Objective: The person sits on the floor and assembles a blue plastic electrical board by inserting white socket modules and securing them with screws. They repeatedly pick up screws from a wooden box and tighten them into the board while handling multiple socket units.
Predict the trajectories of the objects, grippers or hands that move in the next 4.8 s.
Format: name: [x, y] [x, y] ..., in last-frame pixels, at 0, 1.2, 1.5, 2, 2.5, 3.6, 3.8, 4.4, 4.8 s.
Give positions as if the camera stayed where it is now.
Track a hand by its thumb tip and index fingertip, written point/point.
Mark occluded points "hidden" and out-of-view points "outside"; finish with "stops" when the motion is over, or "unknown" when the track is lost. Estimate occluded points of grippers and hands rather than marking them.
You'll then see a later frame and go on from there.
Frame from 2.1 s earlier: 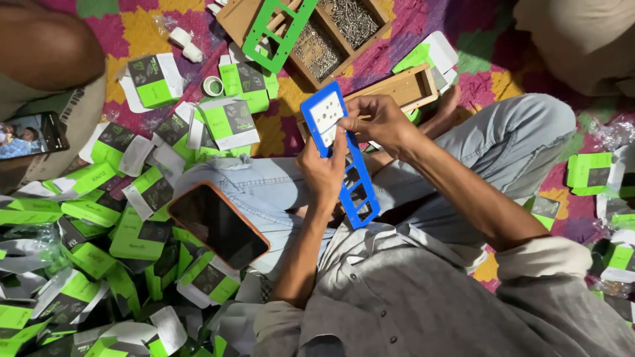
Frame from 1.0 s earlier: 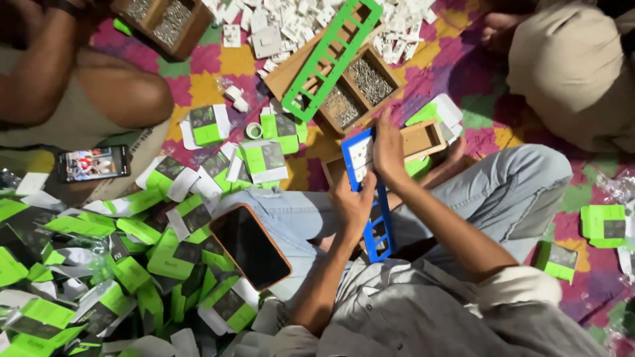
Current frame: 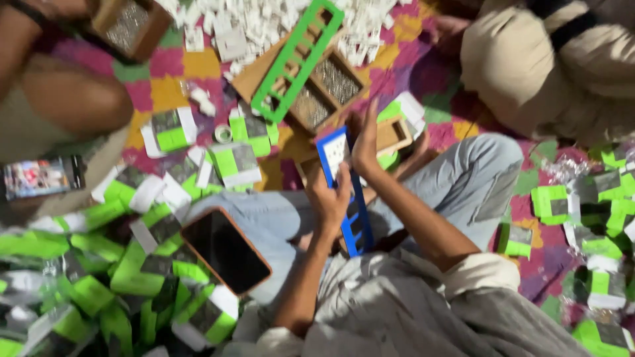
blue plastic electrical board with white socket modules: [346, 194] [334, 192] [327, 170] [328, 187] [272, 167] [250, 139] [252, 142] [244, 142] [245, 131]
left hand: [345, 164]/[339, 162] [321, 168]/[299, 159] [340, 174]/[317, 153] [317, 168]/[322, 156] [258, 187]/[291, 152] [281, 196]/[304, 160] [283, 198]/[305, 162] [270, 194]/[292, 163] [268, 180]/[297, 162]
right hand: [378, 99]/[352, 119] [341, 169]/[336, 160] [340, 176]/[329, 160] [337, 137]/[338, 109] [353, 145]/[348, 148] [478, 212]/[452, 201] [482, 219]/[459, 212] [343, 118]/[347, 124] [308, 100]/[306, 97]

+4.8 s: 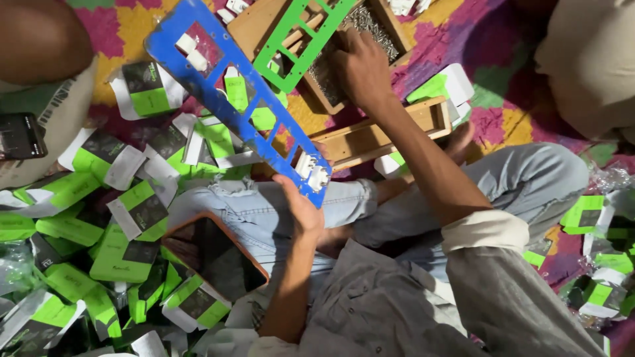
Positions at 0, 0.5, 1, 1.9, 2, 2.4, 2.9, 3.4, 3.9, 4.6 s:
blue plastic electrical board with white socket modules: [248, 107] [245, 112] [265, 107] [306, 115] [306, 115] [313, 120] [317, 127] stops
small metal screw: hidden hidden hidden [366, 162] [364, 162] [350, 169] [350, 171] [353, 179] [351, 170] [364, 166]
left hand: [275, 177]/[312, 150] [269, 179]/[304, 151] [282, 170]/[309, 149] [298, 163]/[328, 144] [297, 164]/[320, 142] [299, 164]/[325, 144] [299, 164]/[333, 149] [302, 163]/[334, 146] [295, 164]/[325, 144] [296, 163]/[342, 150]
right hand: [333, 63]/[331, 58] [329, 61]/[323, 56] [328, 62]/[326, 54] [374, 166]/[371, 156] [372, 168]/[367, 159] [356, 173]/[357, 164] [359, 173]/[359, 167] [355, 178]/[362, 169] [356, 175]/[358, 165] [370, 160]/[372, 159]

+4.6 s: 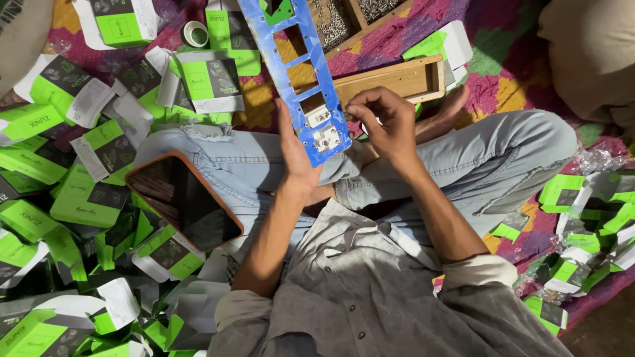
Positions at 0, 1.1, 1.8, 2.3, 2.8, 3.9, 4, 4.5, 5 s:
blue plastic electrical board with white socket modules: [298, 64] [302, 63] [306, 64] [299, 61] [286, 63] [281, 61] [281, 60] [296, 60] [314, 52]
small metal screw: [346, 112] [335, 115] [335, 116] hidden hidden hidden hidden [332, 115] [337, 117]
left hand: [275, 102]/[324, 93] [281, 103]/[316, 92] [282, 102]/[325, 93] [276, 101]/[325, 92] [267, 104]/[304, 88] [264, 102]/[303, 87] [264, 104]/[301, 87] [283, 116]/[308, 96] [309, 131]/[321, 100]
right hand: [353, 106]/[356, 105] [340, 118]/[343, 109] [340, 120]/[343, 109] [336, 133]/[349, 107] [334, 154]/[331, 112] [332, 151]/[333, 107] [332, 152]/[333, 113] [340, 123]/[340, 107] [342, 118]/[343, 115]

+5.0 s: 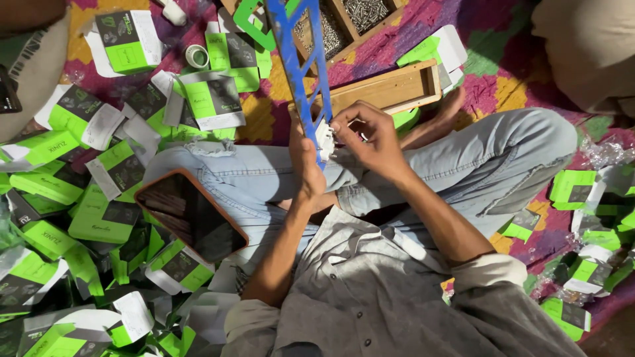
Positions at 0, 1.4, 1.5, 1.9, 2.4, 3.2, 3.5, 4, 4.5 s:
blue plastic electrical board with white socket modules: [305, 67] [312, 59] [299, 61] [268, 70] [268, 69] [265, 73] stops
left hand: [303, 143]/[316, 111] [316, 152]/[318, 122] [304, 146]/[313, 119] [274, 131]/[301, 112] [268, 126]/[295, 107] [261, 125]/[300, 107] [261, 126]/[293, 105] [260, 124]/[288, 101] [261, 126]/[286, 103]
right hand: [336, 127]/[337, 124] [335, 127]/[335, 119] [336, 126]/[335, 116] [333, 151]/[323, 121] [334, 158]/[327, 124] [333, 156]/[329, 132] [332, 156]/[324, 125] [333, 157]/[328, 116] [332, 155]/[324, 125]

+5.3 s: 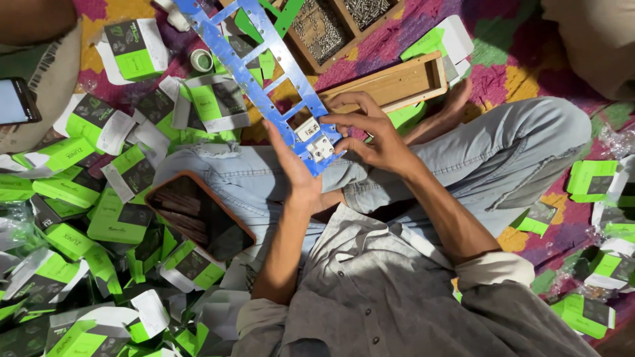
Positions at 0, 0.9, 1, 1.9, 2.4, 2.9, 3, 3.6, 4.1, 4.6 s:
blue plastic electrical board with white socket modules: [266, 73] [266, 73] [263, 74] [266, 72] [261, 72] [305, 66] [307, 62] [297, 63] [304, 59] [288, 53]
left hand: [262, 125]/[290, 103] [265, 130]/[287, 106] [265, 133]/[287, 106] [267, 141]/[304, 114] [264, 140]/[305, 117] [304, 155]/[319, 131] [306, 155]/[319, 133] [298, 141]/[313, 115] [302, 135]/[310, 108] [291, 131]/[306, 115]
right hand: [336, 150]/[323, 121] [338, 144]/[326, 122] [339, 144]/[327, 123] [336, 151]/[332, 126] [331, 143]/[328, 127] [338, 134]/[337, 124] [339, 132]/[338, 122] stops

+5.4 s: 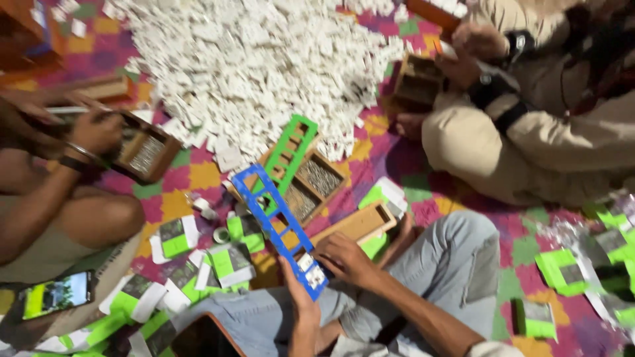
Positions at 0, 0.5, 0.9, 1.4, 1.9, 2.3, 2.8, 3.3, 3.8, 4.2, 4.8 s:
left hand: [280, 261]/[294, 246] [280, 260]/[293, 245] [281, 257]/[296, 244] [282, 257]/[298, 245] [278, 264]/[292, 248] [280, 266]/[297, 249] [276, 267]/[295, 250] [278, 267]/[298, 251] [275, 271]/[293, 252] stops

